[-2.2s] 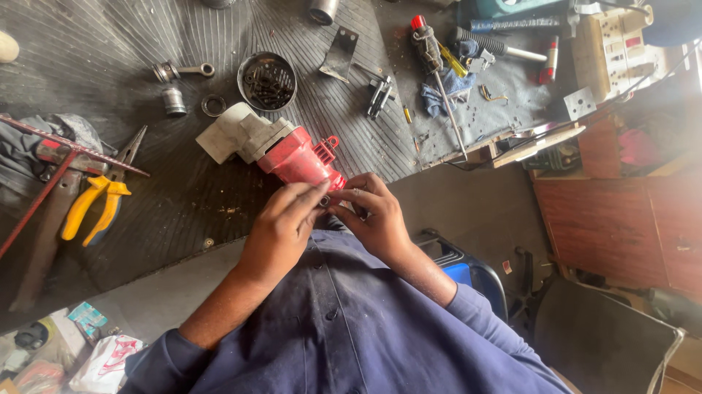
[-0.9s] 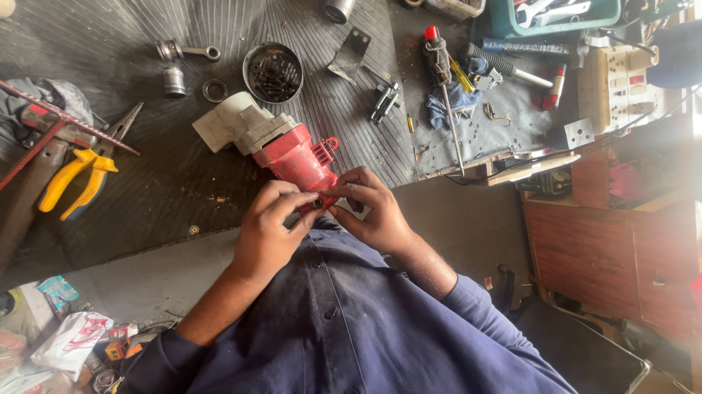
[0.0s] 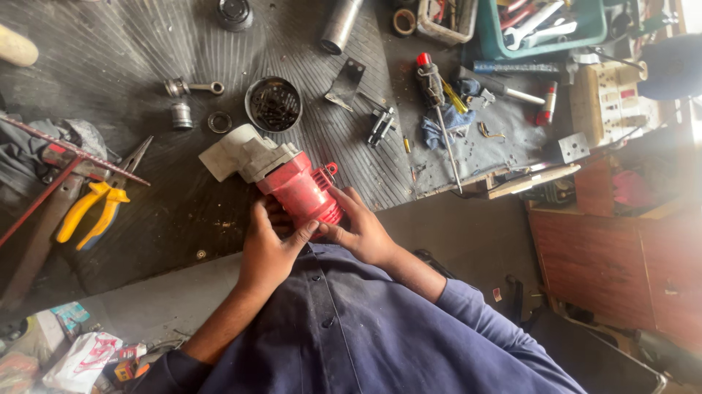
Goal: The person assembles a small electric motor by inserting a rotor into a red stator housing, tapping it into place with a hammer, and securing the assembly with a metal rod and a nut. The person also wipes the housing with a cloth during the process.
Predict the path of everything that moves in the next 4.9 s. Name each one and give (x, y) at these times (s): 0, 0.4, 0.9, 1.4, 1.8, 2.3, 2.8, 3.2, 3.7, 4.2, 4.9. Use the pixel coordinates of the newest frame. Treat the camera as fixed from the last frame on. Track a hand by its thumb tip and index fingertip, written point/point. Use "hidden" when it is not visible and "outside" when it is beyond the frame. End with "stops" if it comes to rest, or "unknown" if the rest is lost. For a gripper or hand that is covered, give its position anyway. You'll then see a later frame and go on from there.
red motor housing with grey gearbox: (282, 178) (278, 171) (285, 170) (285, 170) (285, 170) (299, 181) (295, 173) (297, 174) (287, 177) (289, 177) (267, 175)
red-headed hammer: (55, 210) (55, 210) (55, 210) (16, 193) (230, 185) (423, 229) (450, 349) (371, 243) (418, 311) (400, 235) (420, 211)
left hand: (318, 219)/(279, 187) (312, 203)/(275, 176) (25, 232)/(12, 221) outside/(67, 222) (233, 294)/(241, 295) (298, 226)/(331, 178) (310, 230)/(338, 187) (312, 227)/(338, 181) (307, 223)/(331, 186) (352, 179)/(337, 105) (312, 205)/(284, 188)
right hand: (321, 230)/(331, 186) (326, 197)/(333, 177) (342, 204)/(344, 185) (353, 222)/(360, 207) (349, 276)/(335, 235) (406, 254)/(408, 234) (402, 317)/(438, 274) (373, 278)/(386, 237) (392, 293)/(402, 277) (388, 264)/(400, 237) (411, 243)/(422, 217)

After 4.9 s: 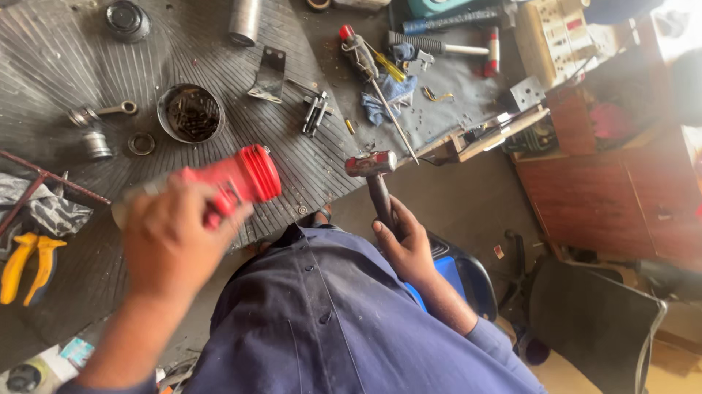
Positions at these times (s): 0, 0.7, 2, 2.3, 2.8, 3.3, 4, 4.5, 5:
red motor housing with grey gearbox: (206, 188) (216, 224) (219, 218) (213, 218) (216, 223) (216, 223) (217, 222) (223, 219) (224, 219)
red-headed hammer: (378, 192) (375, 164) (379, 157) (369, 152) (361, 161) (360, 169) (353, 167) (335, 103) (310, 164)
small metal socket: (272, 171) (272, 171) (254, 179) (254, 179) (265, 193) (271, 200) (267, 196) stops
left hand: (250, 211)/(211, 200) (277, 237)/(237, 224) (260, 186)/(256, 167) (260, 190)/(249, 166) (276, 202)/(256, 178) (281, 200)/(258, 198) (279, 205)/(257, 183) (277, 241)/(224, 201) (276, 241)/(224, 198)
right hand: (375, 226)/(383, 197) (376, 192)/(382, 177) (379, 184)/(381, 170) (371, 181)/(374, 167) (369, 187)/(370, 171) (368, 194)/(367, 176) (364, 189)/(364, 168) (360, 138)/(357, 100) (348, 177)/(330, 145)

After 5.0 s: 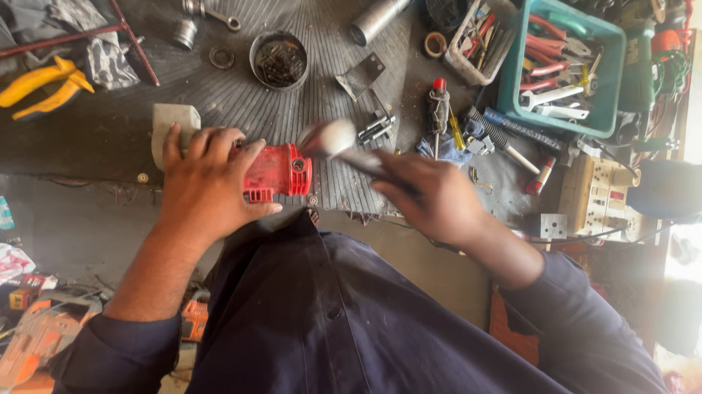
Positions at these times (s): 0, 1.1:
red-headed hammer: (356, 159) (340, 158)
right hand: (380, 191)/(382, 155) (386, 176)/(371, 157)

